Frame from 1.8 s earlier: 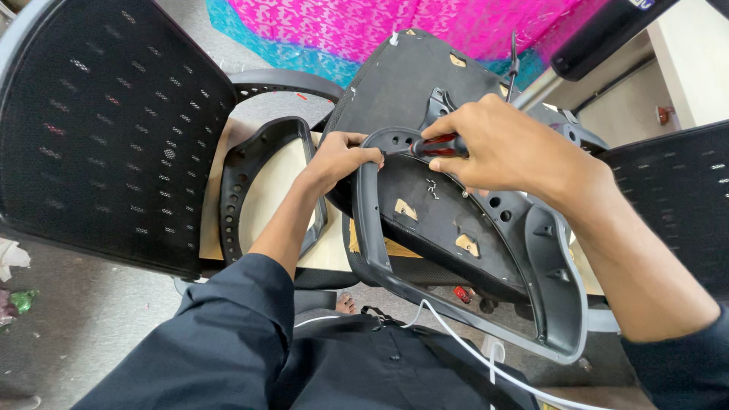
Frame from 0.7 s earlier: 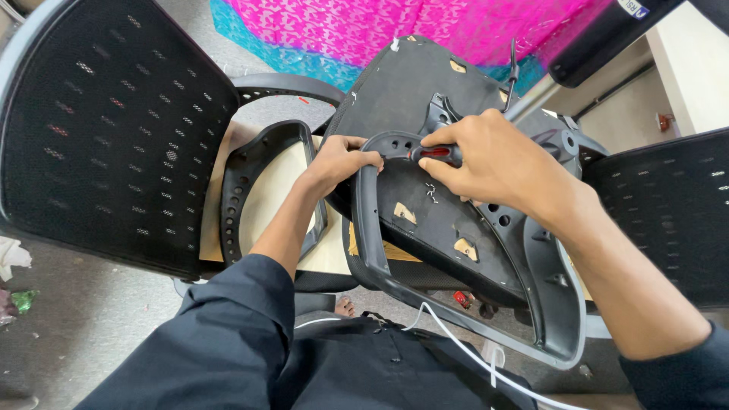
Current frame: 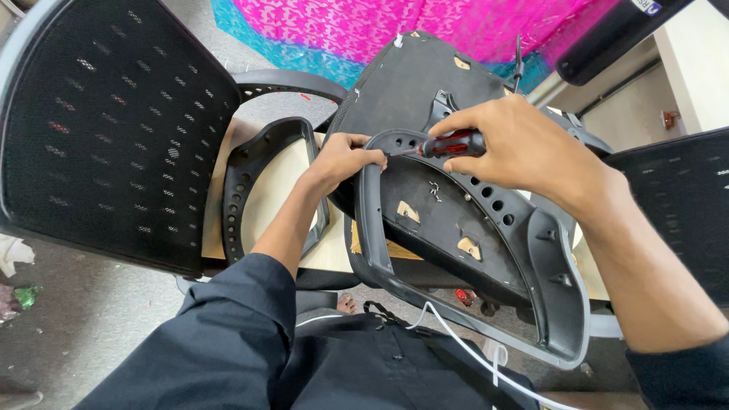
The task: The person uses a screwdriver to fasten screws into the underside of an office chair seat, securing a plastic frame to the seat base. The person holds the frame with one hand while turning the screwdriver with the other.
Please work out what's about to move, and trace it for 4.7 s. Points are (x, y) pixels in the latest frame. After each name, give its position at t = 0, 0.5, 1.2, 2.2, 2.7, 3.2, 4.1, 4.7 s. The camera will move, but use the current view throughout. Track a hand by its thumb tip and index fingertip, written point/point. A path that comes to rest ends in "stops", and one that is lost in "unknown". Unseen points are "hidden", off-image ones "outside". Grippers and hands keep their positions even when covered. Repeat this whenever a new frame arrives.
right hand: (443, 166)/(432, 128) (450, 137)/(455, 154) (446, 169)/(440, 140) (456, 167)/(446, 133) (438, 148)/(445, 156) (443, 174)/(444, 137) (434, 146)/(450, 152) (436, 170)/(428, 137)

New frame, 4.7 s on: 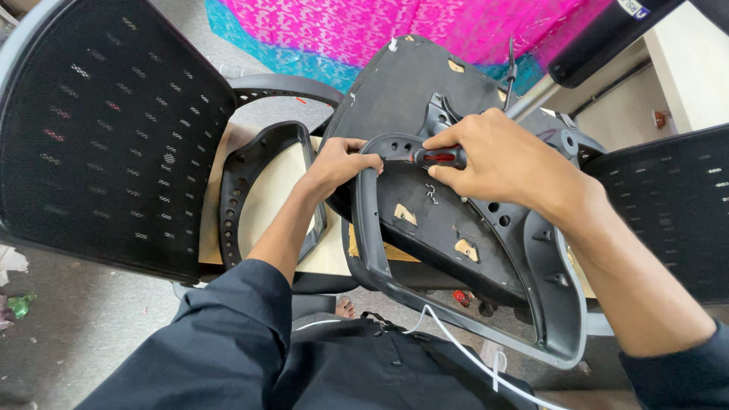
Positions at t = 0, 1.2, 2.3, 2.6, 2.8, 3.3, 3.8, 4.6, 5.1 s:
right hand: (432, 174)/(425, 141) (428, 160)/(429, 138) (435, 156)/(432, 157) (438, 152)/(441, 165) (425, 164)/(442, 153) (420, 173)/(427, 158) (424, 166)/(440, 164) (432, 142)/(440, 149) (429, 172)/(433, 140)

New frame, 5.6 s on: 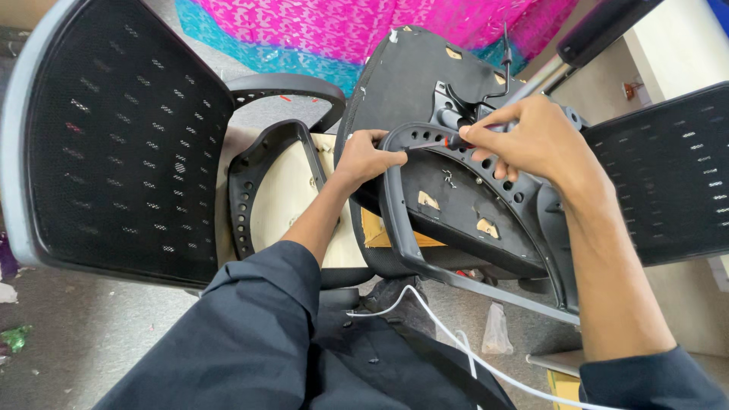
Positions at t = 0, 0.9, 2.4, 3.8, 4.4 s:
right hand: (468, 133)/(469, 134) (465, 154)/(467, 135) (464, 130)/(470, 130) (468, 153)/(452, 126) (463, 144)/(462, 131)

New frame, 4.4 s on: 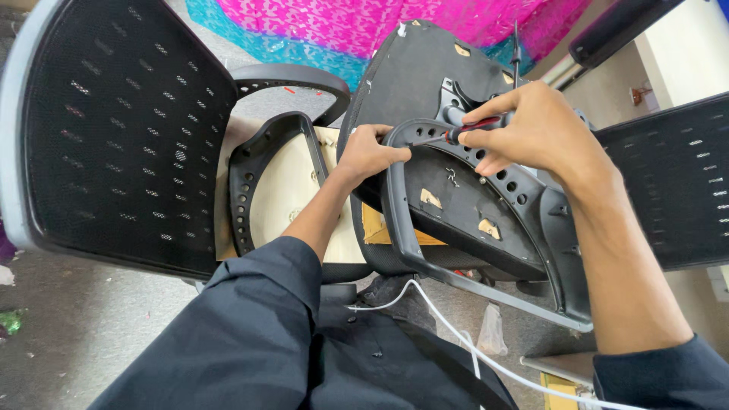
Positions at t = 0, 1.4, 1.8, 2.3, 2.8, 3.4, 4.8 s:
red and black screwdriver: (460, 133) (466, 137) (465, 141) (463, 140) (462, 135) (467, 129) (473, 196)
grey-black plastic armrest frame: (511, 200) (512, 199) (511, 200) (511, 200) (510, 199) (511, 200) (503, 187)
right hand: (469, 142)/(468, 129) (474, 150)/(463, 132) (482, 120)/(484, 134) (468, 158)/(458, 135) (473, 126)/(471, 127) (470, 137)/(472, 124) (501, 199)/(494, 198)

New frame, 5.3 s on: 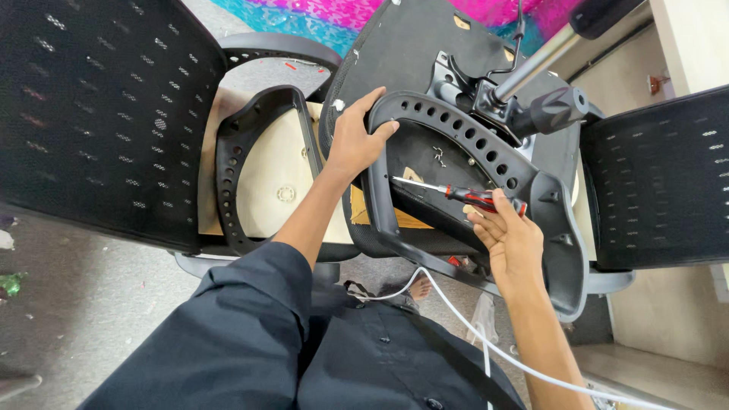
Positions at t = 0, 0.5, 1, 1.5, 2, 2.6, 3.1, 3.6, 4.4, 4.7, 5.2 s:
red and black screwdriver: (461, 196) (466, 200) (473, 203) (482, 204) (503, 207) (522, 207) (529, 202) (528, 201) (540, 203) (563, 207) (566, 208)
small metal screw: hidden hidden hidden hidden hidden (447, 168) (455, 163) (453, 162) (468, 162) (498, 169) (502, 169)
left hand: (394, 127)/(380, 89) (423, 137)/(435, 117) (436, 169)/(437, 166) (434, 161)/(437, 158) (432, 168)/(434, 164) (444, 160)/(442, 169) (450, 161)/(455, 157) (450, 160)/(454, 155) (424, 130)/(420, 128) (383, 164)/(347, 179) (395, 179)/(389, 195)
right hand: (501, 196)/(489, 200) (513, 199)/(484, 207) (512, 201)/(485, 206) (522, 204)/(495, 210) (546, 209)/(527, 214) (580, 220)/(551, 220) (588, 216)/(561, 215) (573, 221)/(570, 206) (583, 225)/(580, 212) (604, 226)/(604, 218) (609, 226)/(608, 218)

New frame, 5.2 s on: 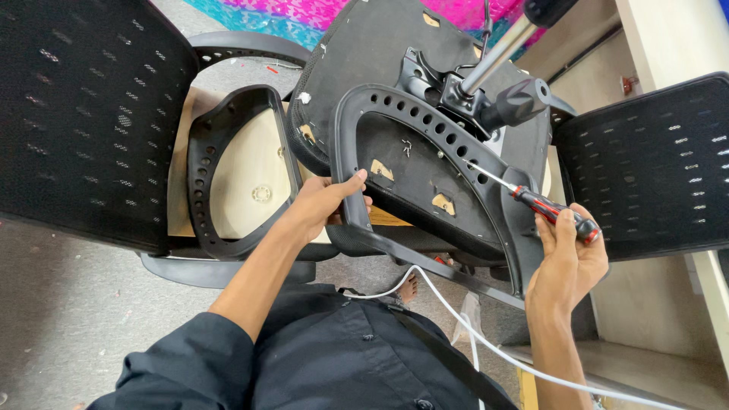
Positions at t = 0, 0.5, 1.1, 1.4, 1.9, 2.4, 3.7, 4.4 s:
red and black screwdriver: (530, 199) (532, 190) (518, 199) (515, 199) (511, 197) (515, 199) (510, 205) (494, 198)
grey-black plastic armrest frame: (473, 180) (449, 178) (444, 175) (446, 177) (447, 177) (449, 178) (446, 166) (444, 175)
small metal screw: (468, 163) (461, 150) (450, 178) (448, 182) (449, 182) (451, 182) hidden (444, 181)
left hand: (363, 174)/(360, 190) (329, 150)/(332, 168) (322, 144)/(294, 170) (324, 147)/(292, 172) (326, 147)/(291, 172) (326, 130)/(297, 142) (478, 201)/(475, 195) (437, 168)/(433, 179)
right hand: (569, 214)/(569, 208) (577, 206)/(576, 196) (554, 203)/(557, 196) (547, 202)/(553, 193) (541, 200)/(548, 191) (541, 186)/(550, 221) (505, 218)/(518, 200) (508, 195)/(509, 200)

